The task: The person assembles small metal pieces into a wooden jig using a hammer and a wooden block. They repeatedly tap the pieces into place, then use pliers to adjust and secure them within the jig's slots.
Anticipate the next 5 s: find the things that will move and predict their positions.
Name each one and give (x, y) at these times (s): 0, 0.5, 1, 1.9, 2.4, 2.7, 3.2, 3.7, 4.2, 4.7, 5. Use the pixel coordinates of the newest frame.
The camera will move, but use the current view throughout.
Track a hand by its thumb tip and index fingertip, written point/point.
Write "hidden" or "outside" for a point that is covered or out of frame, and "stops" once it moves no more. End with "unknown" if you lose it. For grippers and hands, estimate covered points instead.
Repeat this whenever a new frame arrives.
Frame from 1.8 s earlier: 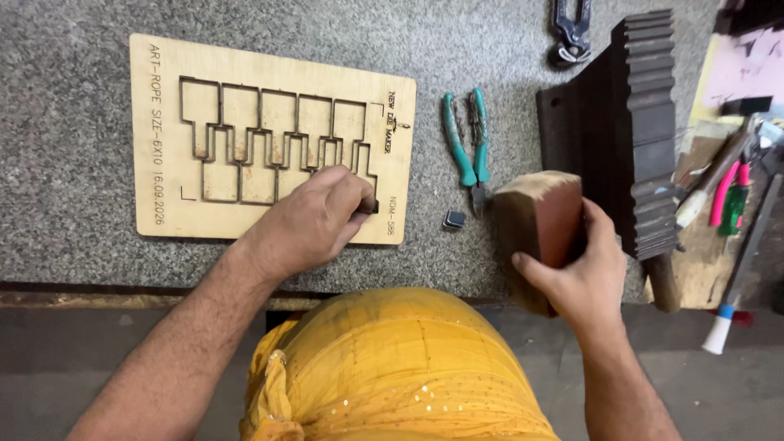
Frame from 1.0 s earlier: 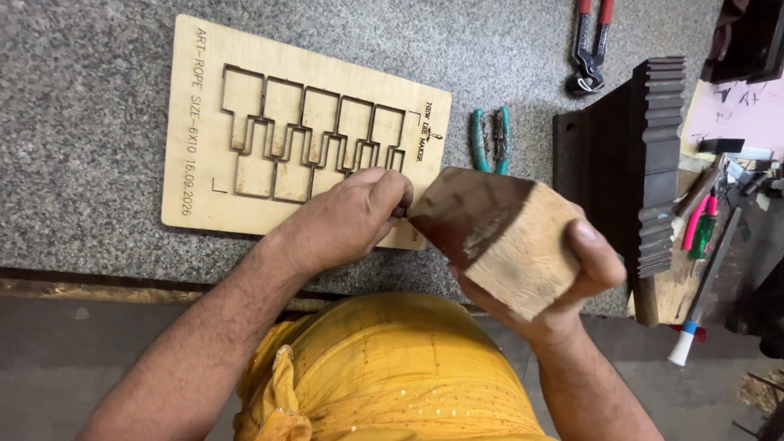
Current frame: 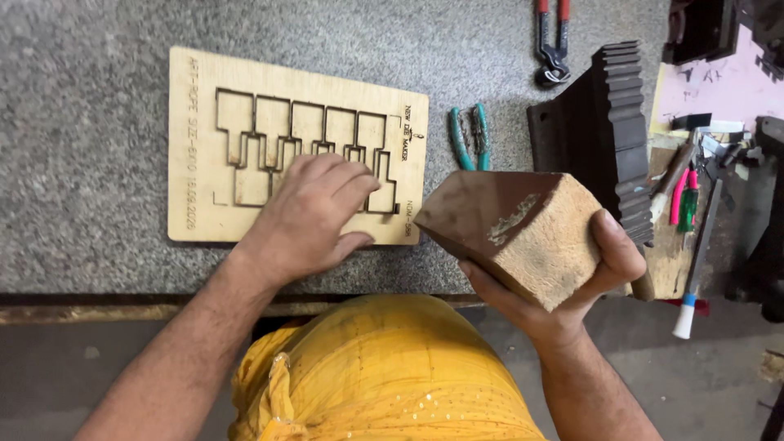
plywood jig board with slots: (298, 149) (298, 149) (298, 149) (298, 149) (298, 149) (298, 149) (298, 149) (298, 149) (298, 149) (296, 149) (279, 142)
reddish-brown wooden block: (512, 233) (614, 327) (632, 332) (484, 222) (524, 239) (527, 190) (532, 195) stops
small dark metal piece: (466, 230) (466, 230) (466, 230) (466, 230) (466, 230) (466, 230) (466, 230) (456, 227) (425, 242) (314, 248) (268, 226)
left hand: (371, 241)/(375, 184) (361, 251)/(350, 190) (358, 247)/(349, 186) (369, 248)/(355, 191) (370, 252)/(355, 197) (367, 251)/(345, 194) (386, 264)/(362, 208) (391, 277)/(379, 252) (375, 279)/(366, 250) (312, 257)/(310, 250) (263, 234)/(257, 225)
right hand: (464, 252)/(586, 219) (428, 272)/(544, 270) (460, 295)/(595, 323) (447, 263)/(567, 253) (517, 251)/(573, 195) (522, 223)/(542, 202) (452, 244)/(461, 235) (444, 232)/(466, 230) (427, 246)/(433, 241) (401, 210)/(420, 178) (358, 260)/(381, 221)

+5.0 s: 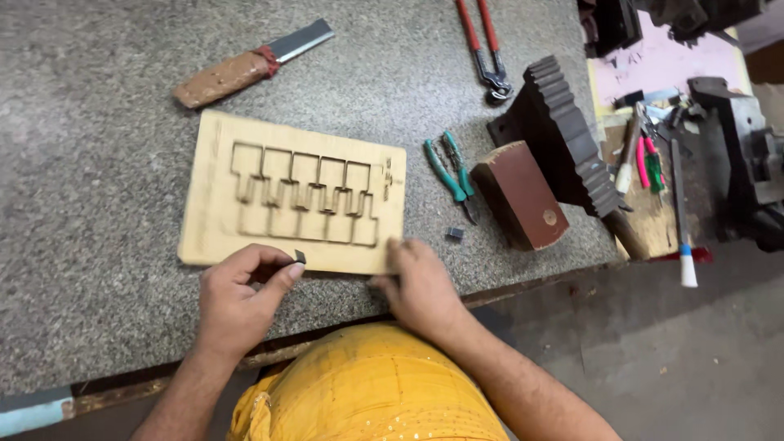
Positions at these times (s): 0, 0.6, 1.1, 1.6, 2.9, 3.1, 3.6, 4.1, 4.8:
hammer with wooden handle: (622, 230) (622, 230) (622, 230) (622, 230) (622, 230) (622, 230) (622, 230) (622, 230) (571, 214)
small dark metal piece: (300, 257) (290, 251) (328, 253) (361, 240) (365, 239) (365, 242) (360, 243) (388, 246) (588, 224)
left hand: (296, 268)/(290, 262) (288, 259)/(278, 252) (323, 262)/(321, 254) (355, 254)/(354, 247) (358, 255)/(356, 244) (341, 257)/(343, 238) (353, 263)/(351, 250) (379, 263)/(379, 252) (570, 234)/(569, 212)
right hand: (378, 283)/(391, 246) (368, 284)/(381, 230) (371, 283)/(384, 240) (375, 278)/(384, 244) (370, 244)/(372, 244) (372, 247)/(373, 246) (370, 254)/(373, 253) (444, 261)/(444, 257) (587, 255)/(610, 233)

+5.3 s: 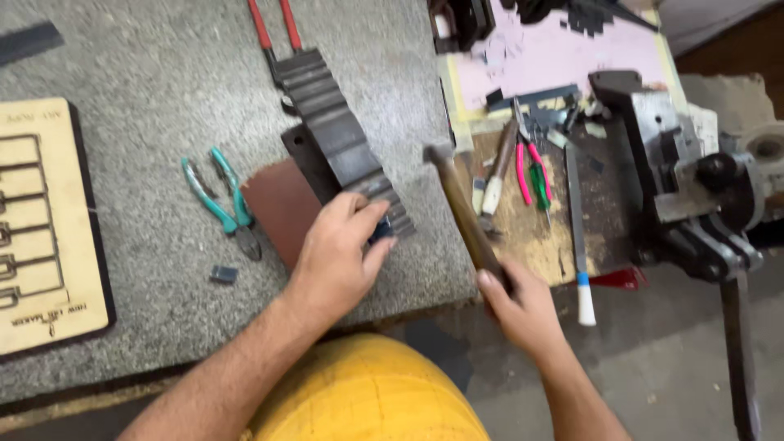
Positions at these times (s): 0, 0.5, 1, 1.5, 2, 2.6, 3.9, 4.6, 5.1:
hammer with wooden handle: (463, 214) (492, 304) (496, 312) (464, 304) (477, 300) (472, 237) (449, 255) stops
small dark metal piece: (382, 229) (390, 230) (388, 223) (381, 226) (381, 225) (348, 228) (82, 297) (99, 285) (105, 288)
left hand: (389, 243)/(385, 204) (396, 234)/(385, 216) (395, 230)/(385, 210) (390, 235)/(383, 207) (394, 230)/(384, 210) (347, 231)/(344, 226) (63, 312)/(66, 303) (76, 305)/(80, 296) (78, 307)/(75, 310)
right hand: (480, 278)/(487, 282) (502, 395)/(524, 340) (499, 390)/(526, 343) (487, 384)/(497, 343) (489, 379)/(511, 329) (483, 301)/(497, 266) (191, 333)/(190, 312) (190, 325)/(192, 304) (168, 321)/(170, 295)

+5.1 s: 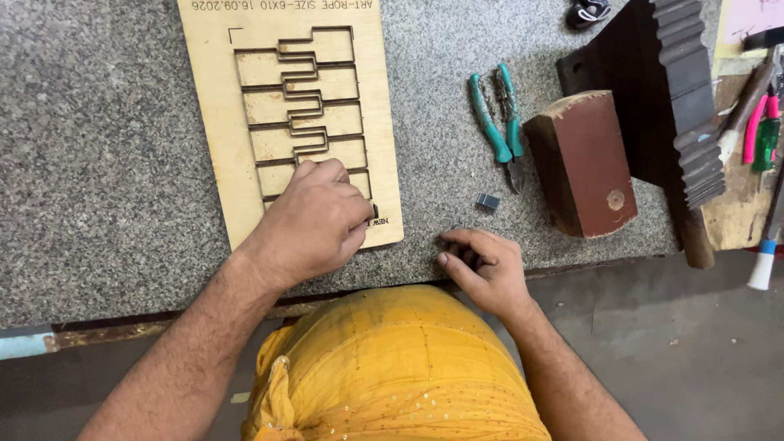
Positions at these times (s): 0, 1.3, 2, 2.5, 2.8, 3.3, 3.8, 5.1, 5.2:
reddish-brown wooden block: (581, 163) (581, 163) (581, 163) (581, 163) (581, 163) (586, 146) (653, 180) (554, 240) (661, 269)
left hand: (361, 227)/(356, 230) (351, 249)/(339, 203) (343, 245)/(332, 204) (344, 250)/(336, 197) (356, 226)/(356, 199) (358, 267)/(344, 203) (361, 273)/(342, 204) (355, 267)/(337, 201) (352, 263)/(338, 200)
right hand: (434, 252)/(437, 228) (394, 227)/(380, 214) (393, 224)/(379, 210) (393, 226)/(392, 200) (390, 223)/(391, 199) (553, 194)/(612, 145) (608, 224)/(690, 148) (507, 271)/(688, 218) (478, 283)/(642, 234)

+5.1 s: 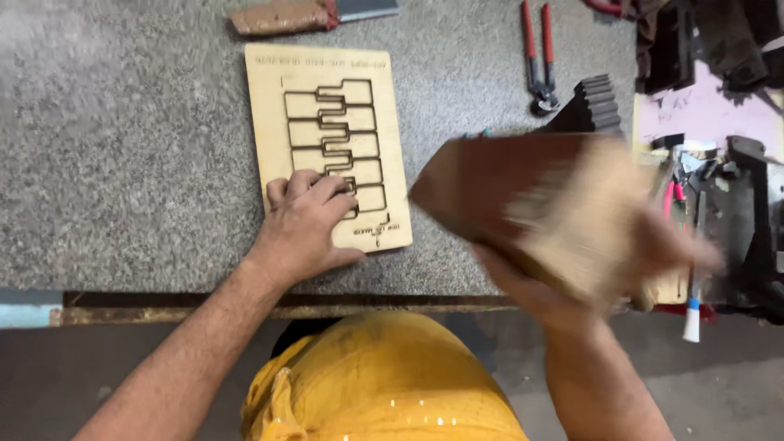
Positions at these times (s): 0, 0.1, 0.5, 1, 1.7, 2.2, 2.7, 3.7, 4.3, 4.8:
plywood jig board with slots: (330, 149) (330, 149) (330, 149) (341, 150) (297, 162) (306, 178) (318, 153) stops
reddish-brown wooden block: (533, 214) (602, 223) (494, 198) (561, 237) (563, 254) stops
small dark metal piece: (481, 233) (481, 233) (481, 233) (481, 233) (484, 235) (465, 253) (433, 273) (407, 206) stops
left hand: (359, 262)/(352, 204) (357, 259)/(352, 203) (359, 257)/(354, 199) (306, 257)/(328, 196) (272, 267)/(197, 163) (269, 269)/(207, 157) (437, 282)/(437, 267) (416, 204)/(416, 196) (411, 201)/(412, 198) (410, 199)/(410, 195)
right hand: (501, 235)/(614, 182) (483, 237)/(590, 186) (463, 231)/(550, 165) (549, 246)/(575, 186) (485, 249)/(496, 228) (475, 259)/(491, 254) (453, 269)/(448, 264) (470, 216)/(474, 202) (447, 211)/(448, 200) (426, 198)/(428, 194)

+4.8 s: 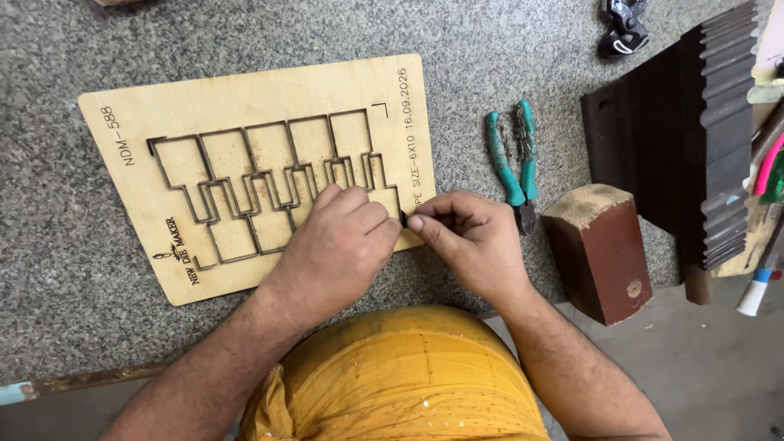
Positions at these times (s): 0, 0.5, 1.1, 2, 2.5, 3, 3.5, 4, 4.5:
hammer with wooden handle: (697, 283) (697, 283) (697, 283) (697, 283) (663, 214) (761, 285) (764, 298) (755, 293) (752, 284)
small dark metal piece: (404, 219) (406, 219) (407, 237) (633, 316) (702, 207) (702, 209) (703, 209) (694, 209) (696, 209)
left hand: (391, 238)/(391, 233) (362, 241)/(359, 227) (399, 248)/(407, 228) (670, 351)/(681, 342) (720, 216)/(720, 206) (713, 218)/(715, 211) (711, 220)/(718, 213) (702, 219)/(708, 211) (705, 218)/(710, 213)
right hand: (416, 224)/(419, 215) (419, 221)/(423, 214) (415, 239)/(417, 230) (644, 314)/(631, 295) (656, 271)/(689, 258) (734, 365)/(749, 314) (733, 365)/outside (731, 363)/outside (729, 362)/(782, 327)

